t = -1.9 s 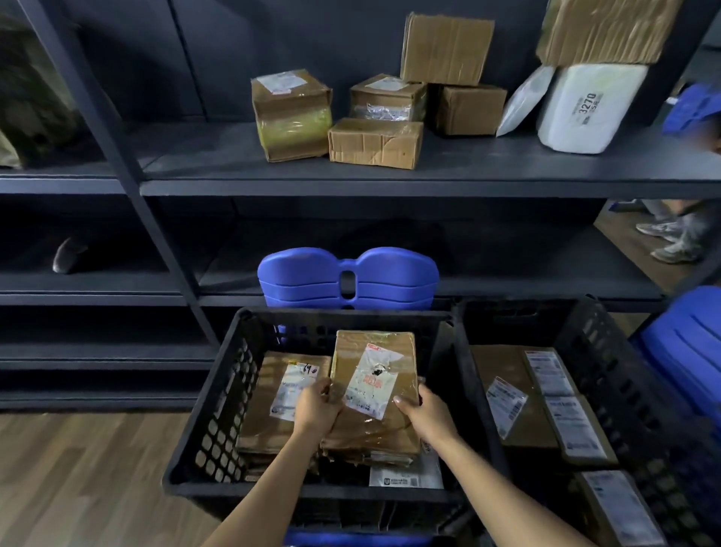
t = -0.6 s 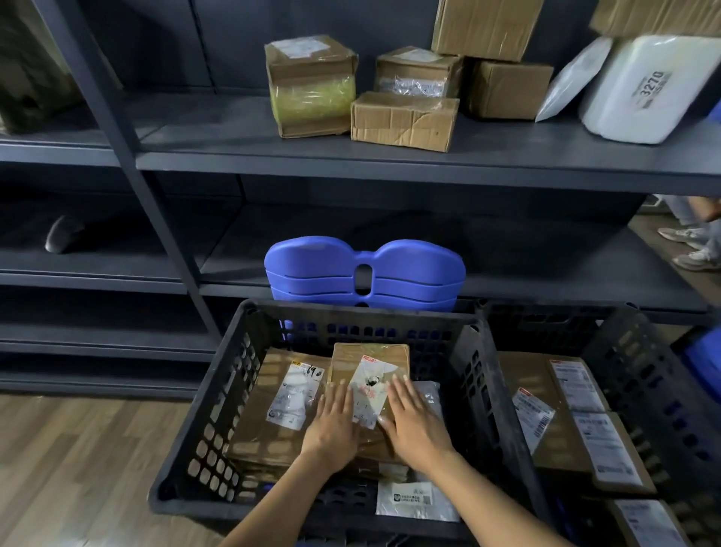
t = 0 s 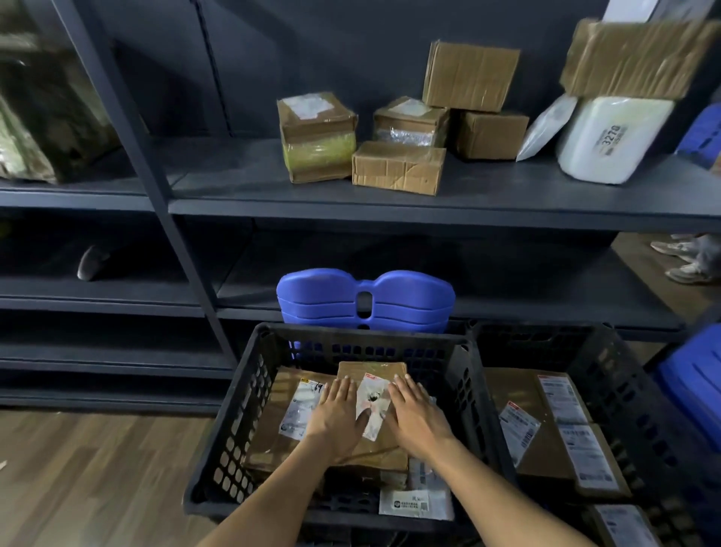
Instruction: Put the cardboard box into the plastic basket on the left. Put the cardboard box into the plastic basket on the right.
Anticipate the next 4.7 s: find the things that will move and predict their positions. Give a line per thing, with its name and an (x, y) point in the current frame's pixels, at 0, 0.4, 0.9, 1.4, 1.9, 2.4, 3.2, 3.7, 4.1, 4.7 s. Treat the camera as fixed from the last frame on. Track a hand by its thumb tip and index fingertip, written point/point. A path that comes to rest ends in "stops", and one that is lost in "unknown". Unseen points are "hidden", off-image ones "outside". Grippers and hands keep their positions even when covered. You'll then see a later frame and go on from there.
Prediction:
cardboard box with yellow tape: (317, 136) (317, 136) (317, 136) (317, 136) (318, 137) (319, 142) (314, 129) (310, 225) (338, 298) (350, 325)
left hand: (367, 404)/(350, 374) (362, 321)/(345, 288) (353, 234)/(334, 204) (339, 172)/(317, 148) (299, 120)/(282, 135) (298, 116)/(295, 139) (275, 125)/(260, 122) (239, 256)/(232, 229) (267, 338)/(251, 295) (300, 352)/(306, 325)
right hand: (383, 405)/(392, 374) (411, 322)/(423, 291) (407, 232)/(423, 204) (393, 160)/(407, 142) (348, 105)/(363, 107) (331, 106)/(339, 115) (341, 142)/(357, 114) (334, 254)/(350, 209) (360, 340)/(365, 306) (380, 366)/(389, 327)

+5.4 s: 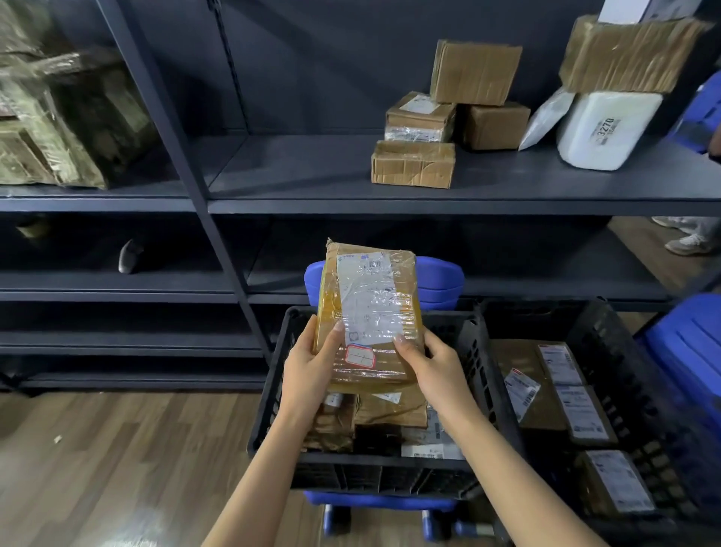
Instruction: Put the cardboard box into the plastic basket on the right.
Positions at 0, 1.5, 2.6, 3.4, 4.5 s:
cardboard box with yellow tape: (370, 316) (633, 364) (613, 442) (581, 456) (564, 467)
left hand: (343, 323)/(349, 316) (592, 371)/(545, 366) (574, 447)/(554, 452) (548, 463)/(537, 471) (548, 486)/(543, 487)
right hand: (392, 331)/(390, 324) (647, 376)/(626, 369) (631, 460)/(615, 444) (597, 474)/(587, 464) (580, 494)/(571, 486)

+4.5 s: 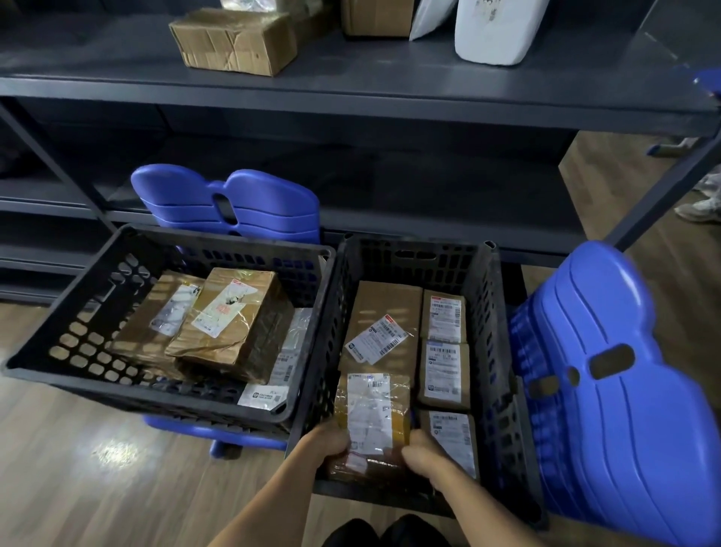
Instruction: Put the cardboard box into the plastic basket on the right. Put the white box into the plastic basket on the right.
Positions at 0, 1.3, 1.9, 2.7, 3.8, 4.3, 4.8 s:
left hand: (347, 441)/(349, 442) (350, 401)/(334, 394) (373, 422)/(362, 380) (383, 322)/(361, 274) outside outside outside
right hand: (384, 453)/(389, 445) (402, 399)/(422, 395) (383, 417)/(400, 377) (420, 328)/(432, 284) outside outside outside

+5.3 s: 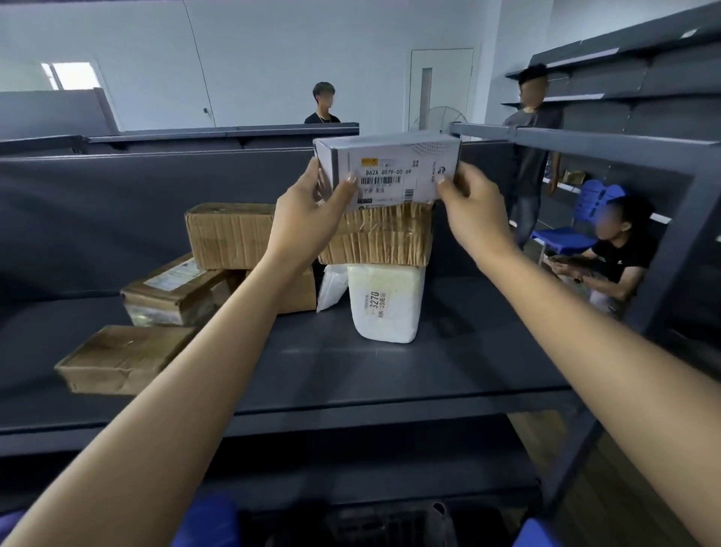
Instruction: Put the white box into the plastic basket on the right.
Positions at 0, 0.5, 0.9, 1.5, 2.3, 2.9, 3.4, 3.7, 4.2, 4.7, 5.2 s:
small white box with barcode: (389, 170) (309, 416) outside outside outside outside outside outside outside outside outside
left hand: (353, 172)/(348, 160) (248, 409)/(263, 370) outside outside outside outside outside outside outside outside outside
right hand: (440, 175)/(433, 165) (399, 401)/(404, 361) outside outside outside outside outside outside outside outside outside

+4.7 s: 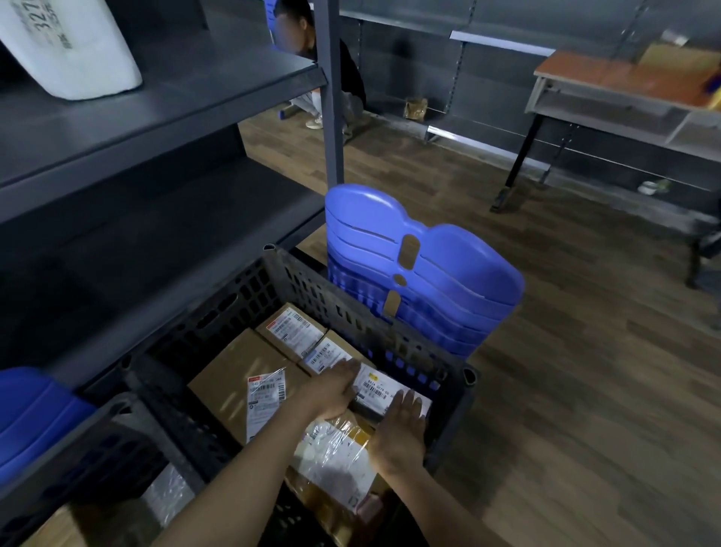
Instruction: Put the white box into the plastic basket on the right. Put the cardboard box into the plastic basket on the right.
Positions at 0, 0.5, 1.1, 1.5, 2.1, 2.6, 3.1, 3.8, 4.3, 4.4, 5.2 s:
creased cardboard box with shipping label: outside outside outside outside outside outside outside outside outside (40, 66) (215, 309)
left hand: (356, 385)/(357, 358) (369, 401)/(377, 375) (364, 404)/(365, 368) (274, 398)/(263, 357) (92, 218)/(42, 199) outside outside outside outside outside (119, 417)/(48, 401)
right hand: (378, 428)/(407, 392) (384, 417)/(413, 397) (372, 408)/(389, 379) (319, 385)/(333, 347) (182, 178)/(188, 141) outside outside outside outside outside (306, 264)/(288, 254)

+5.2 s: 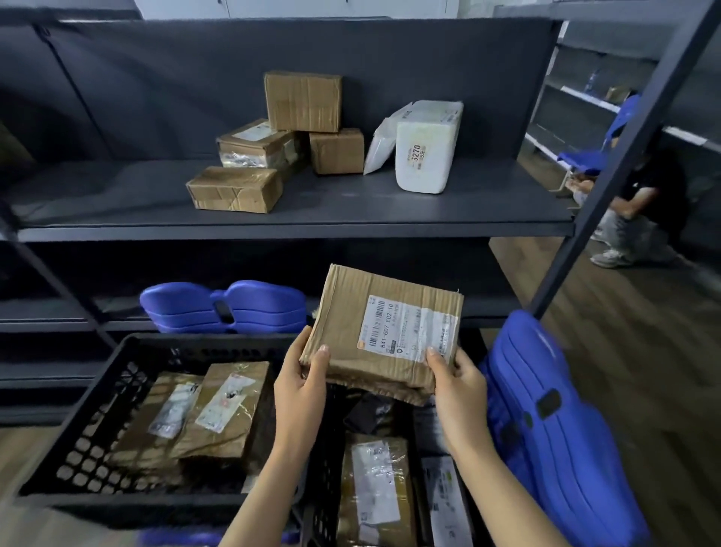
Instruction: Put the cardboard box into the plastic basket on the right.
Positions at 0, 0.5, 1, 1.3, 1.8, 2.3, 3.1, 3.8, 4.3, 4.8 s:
creased cardboard box with shipping label: (384, 332) (377, 323) (377, 320) (392, 327) (386, 328) (392, 329) (379, 368) (366, 383) stops
left hand: (324, 346)/(313, 324) (395, 361)/(365, 349) (353, 346)/(360, 331) (358, 336)/(368, 326) (351, 330)/(346, 324) (356, 335)/(360, 331) (362, 386)/(350, 366) (352, 399)/(333, 377) (364, 410)/(354, 385) (363, 412)/(351, 387)
right hand: (430, 348)/(425, 337) (424, 355)/(425, 340) (439, 310)/(453, 285) (412, 335)/(410, 324) (424, 337)/(423, 321) (426, 338)/(422, 323) (396, 378)/(404, 366) (382, 394)/(389, 381) (376, 407)/(374, 380) (379, 413)/(374, 385)

